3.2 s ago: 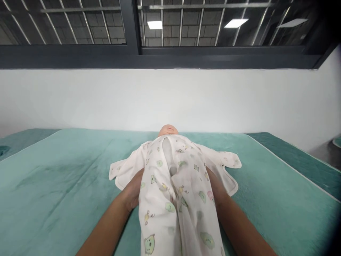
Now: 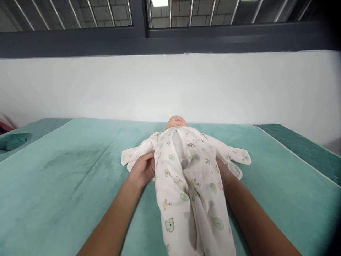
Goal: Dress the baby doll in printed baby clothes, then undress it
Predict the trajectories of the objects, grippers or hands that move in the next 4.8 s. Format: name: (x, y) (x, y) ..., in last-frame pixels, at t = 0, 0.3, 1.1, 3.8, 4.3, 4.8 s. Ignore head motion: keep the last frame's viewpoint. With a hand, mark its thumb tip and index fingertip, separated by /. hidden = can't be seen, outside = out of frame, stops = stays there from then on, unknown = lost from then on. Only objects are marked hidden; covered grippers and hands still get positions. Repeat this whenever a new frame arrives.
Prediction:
printed baby pants: (189, 186) (189, 186) (190, 186) (183, 185) stops
left hand: (161, 152)/(165, 148) (161, 150)/(162, 143) (166, 158)/(166, 150) unknown
right hand: (199, 151)/(193, 152) (197, 152)/(192, 151) (200, 153)/(200, 156) (194, 150)/(190, 146) (195, 154)/(197, 156) (195, 154)/(192, 149)

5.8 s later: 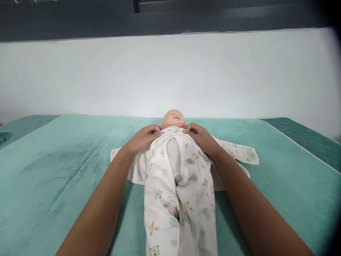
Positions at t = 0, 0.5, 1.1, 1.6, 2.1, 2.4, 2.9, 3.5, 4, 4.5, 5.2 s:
printed baby pants: (179, 192) (180, 189) (181, 208) (185, 236) (182, 221) (184, 251) (181, 255) outside outside outside (180, 216)
left hand: (165, 132)/(159, 138) (165, 127)/(161, 129) (151, 150)/(154, 147) outside outside outside outside outside outside unknown
right hand: (184, 130)/(189, 135) (189, 130)/(192, 134) (198, 141)/(192, 134) outside outside outside outside outside outside outside (184, 143)/(182, 130)

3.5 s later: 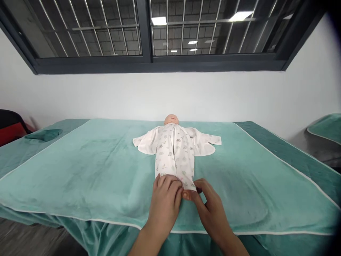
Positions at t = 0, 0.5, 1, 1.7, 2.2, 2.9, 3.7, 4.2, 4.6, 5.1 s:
printed baby pants: (175, 159) (174, 157) (176, 161) (175, 164) (174, 163) (176, 166) (172, 159) (175, 160) (173, 166) (173, 166)
left hand: (179, 188)/(184, 189) (184, 188)/(188, 187) (181, 199)/(187, 199) (166, 126)/(170, 124) (168, 123)/(167, 125) (163, 159)/(168, 153) (167, 151)/(167, 143) (164, 150)/(166, 150) (156, 156)/(162, 154) (145, 149)/(140, 146)
right hand: (191, 191)/(192, 195) (191, 186)/(190, 191) (200, 201)/(202, 208) (176, 127)/(176, 122) (180, 130)/(179, 125) (192, 156)/(187, 154) (184, 155)/(182, 157) (184, 159)/(183, 159) (189, 158)/(187, 161) (208, 147)/(216, 145)

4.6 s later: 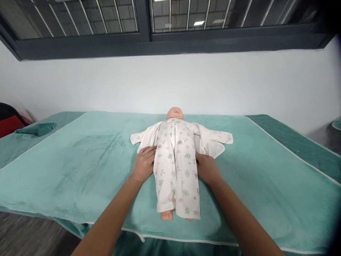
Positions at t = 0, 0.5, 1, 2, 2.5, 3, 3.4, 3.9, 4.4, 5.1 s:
printed long-sleeved baby shirt: (202, 139) (200, 143) (196, 138) (176, 140) (173, 141) (174, 141) (176, 139) (175, 141) stops
left hand: (156, 156)/(162, 154) (143, 148)/(138, 144) (141, 150)/(140, 144) (142, 149)/(141, 146) (144, 149)/(139, 146) (150, 139)/(149, 144) (183, 155)/(183, 158) (163, 156)/(164, 159) (161, 159)/(166, 153) (151, 156)/(154, 160)
right hand: (193, 159)/(191, 162) (215, 146)/(225, 143) (201, 131)/(199, 130) (193, 164)/(194, 169) (175, 120)/(174, 120) (173, 124)/(172, 122) (177, 121)/(174, 118) (168, 121)/(168, 121) (166, 124)/(165, 121) (167, 122)/(169, 124)

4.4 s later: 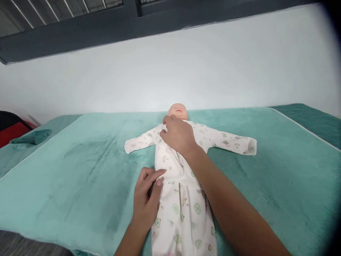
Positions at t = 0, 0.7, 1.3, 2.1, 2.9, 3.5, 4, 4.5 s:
printed long-sleeved baby shirt: (178, 153) (178, 153) (178, 152) (180, 152) (183, 145) stops
left hand: (159, 180)/(166, 172) (147, 175)/(151, 180) (149, 173)/(153, 176) (123, 148)/(125, 138) (121, 152)/(126, 140) stops
right hand: (166, 129)/(165, 124) (167, 126)/(169, 128) (181, 119)/(176, 116) (180, 122)/(177, 116) (229, 173)/(230, 158) outside outside outside

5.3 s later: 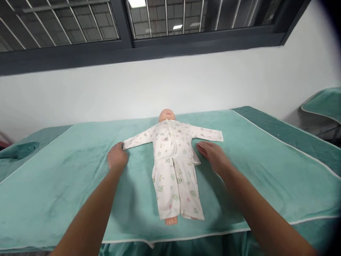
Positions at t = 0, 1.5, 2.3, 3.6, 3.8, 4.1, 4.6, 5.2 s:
left hand: (121, 151)/(124, 144) (121, 151)/(124, 142) (163, 117)/(165, 119) (165, 117)/(165, 115) (165, 116)/(165, 115) (166, 115)/(165, 115) (166, 119)/(158, 113) (166, 120)/(164, 115)

